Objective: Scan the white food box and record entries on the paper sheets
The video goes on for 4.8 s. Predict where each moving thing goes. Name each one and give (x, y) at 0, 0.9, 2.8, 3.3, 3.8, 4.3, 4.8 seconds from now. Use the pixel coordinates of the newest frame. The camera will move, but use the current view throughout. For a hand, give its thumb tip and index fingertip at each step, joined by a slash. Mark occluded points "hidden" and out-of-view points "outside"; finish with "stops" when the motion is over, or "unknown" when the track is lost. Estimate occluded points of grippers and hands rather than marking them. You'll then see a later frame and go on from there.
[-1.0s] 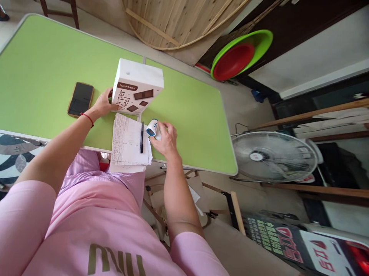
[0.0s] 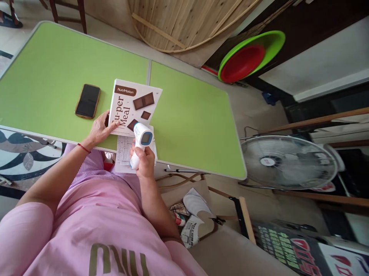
white Super Meal food box: (134, 107) (135, 106) hidden (145, 86) stops
white and blue handheld scanner: (141, 140) (136, 138) (163, 131) (165, 134) stops
right hand: (135, 147)/(133, 146) (131, 143)/(129, 145) (161, 138)/(166, 132) (146, 134)/(144, 127) (144, 128)/(138, 129) (135, 133)/(135, 133) (134, 133)/(134, 133)

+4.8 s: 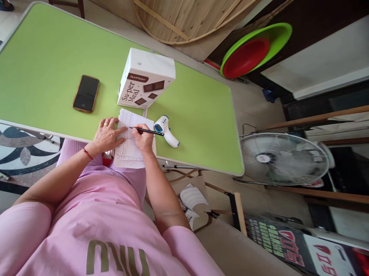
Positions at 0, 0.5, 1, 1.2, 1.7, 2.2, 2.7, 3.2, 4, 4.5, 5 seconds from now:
black pen: (148, 131) (147, 131) (148, 130) (148, 130) (148, 130) (148, 131) (150, 131) (153, 131) (149, 131) (157, 137) (144, 139)
left hand: (124, 139)/(127, 130) (124, 139)/(127, 130) (124, 139)/(127, 130) (124, 139)/(126, 130) (124, 139)/(126, 129) (125, 139)/(126, 129) (124, 139)/(126, 129) (124, 139)/(126, 130) (124, 139)/(126, 130) (124, 138)/(126, 129) (125, 106)/(111, 87)
right hand: (133, 128)/(133, 129) (133, 128)/(133, 129) (134, 128)/(134, 129) (134, 128)/(134, 129) (134, 127)/(134, 129) (134, 128)/(134, 129) (137, 127)/(137, 129) (137, 127)/(137, 129) (136, 127)/(135, 129) (150, 125)/(147, 122) (155, 132)/(147, 125)

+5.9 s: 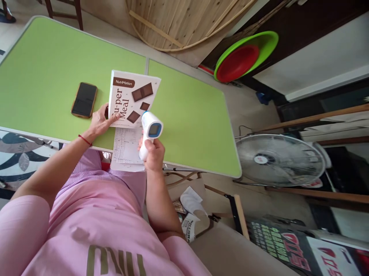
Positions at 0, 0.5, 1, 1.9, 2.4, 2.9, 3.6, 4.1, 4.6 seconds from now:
white Super Meal food box: (132, 99) (133, 99) (133, 99) (133, 99) (138, 88) (139, 87) stops
white and blue handheld scanner: (149, 132) (135, 131) (136, 131) (136, 130) (161, 130) (161, 136) stops
black pen: (143, 143) (143, 143) (143, 143) (143, 143) (143, 143) (143, 143) (159, 133) (148, 136) (145, 135)
right hand: (145, 139)/(142, 143) (133, 134)/(131, 139) (133, 134)/(131, 138) (134, 134)/(132, 139) (156, 136)/(164, 132) (148, 135)/(151, 132) (146, 128)/(143, 126) (133, 132)/(132, 133) (131, 131)/(130, 132)

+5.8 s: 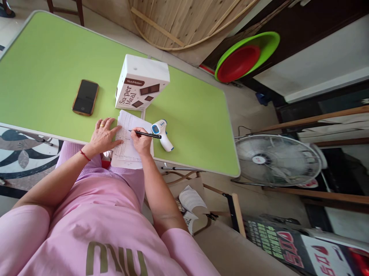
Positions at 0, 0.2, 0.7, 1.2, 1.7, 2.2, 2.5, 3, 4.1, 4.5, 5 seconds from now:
white Super Meal food box: (142, 82) (142, 82) (142, 82) (142, 82) (142, 82) (142, 82) (142, 82) (142, 82) (137, 90) (135, 95) (131, 94)
white and blue handheld scanner: (162, 134) (162, 134) (162, 134) (162, 134) (162, 134) (162, 134) (162, 134) (162, 134) (158, 128) (161, 126) (132, 128)
black pen: (145, 134) (145, 134) (145, 134) (148, 135) (149, 135) (147, 134) (147, 134) (149, 134) (134, 136) stops
right hand: (131, 130)/(131, 131) (132, 130)/(132, 131) (132, 129)/(132, 131) (133, 130)/(133, 131) (135, 129)/(134, 131) (134, 130)/(134, 131) (134, 130)/(133, 131) (135, 129)/(134, 131) (153, 134)/(156, 125) (157, 133)/(160, 131) (129, 132)/(128, 137)

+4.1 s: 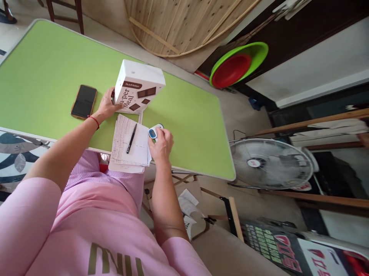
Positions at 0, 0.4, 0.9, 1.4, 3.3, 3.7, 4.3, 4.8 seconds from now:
white Super Meal food box: (135, 96) (133, 101) (129, 100) (130, 99) hidden (147, 91) stops
white and blue handheld scanner: (156, 133) (159, 131) (130, 132) (130, 132) (155, 134) (160, 139) stops
black pen: (131, 139) (131, 139) (131, 139) (131, 139) (131, 139) (136, 141) (148, 141) (148, 151)
right hand: (151, 138)/(154, 129) (154, 137)/(158, 135) (127, 136)/(126, 141) (126, 135)/(125, 139) (149, 138)/(153, 134) (135, 134)/(132, 128) (141, 131)/(132, 132) (132, 141)/(131, 143)

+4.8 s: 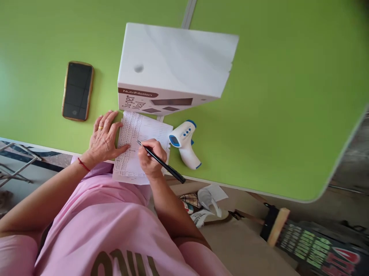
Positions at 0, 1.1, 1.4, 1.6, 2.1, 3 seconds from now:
black pen: (161, 162) (170, 154) (161, 154) stops

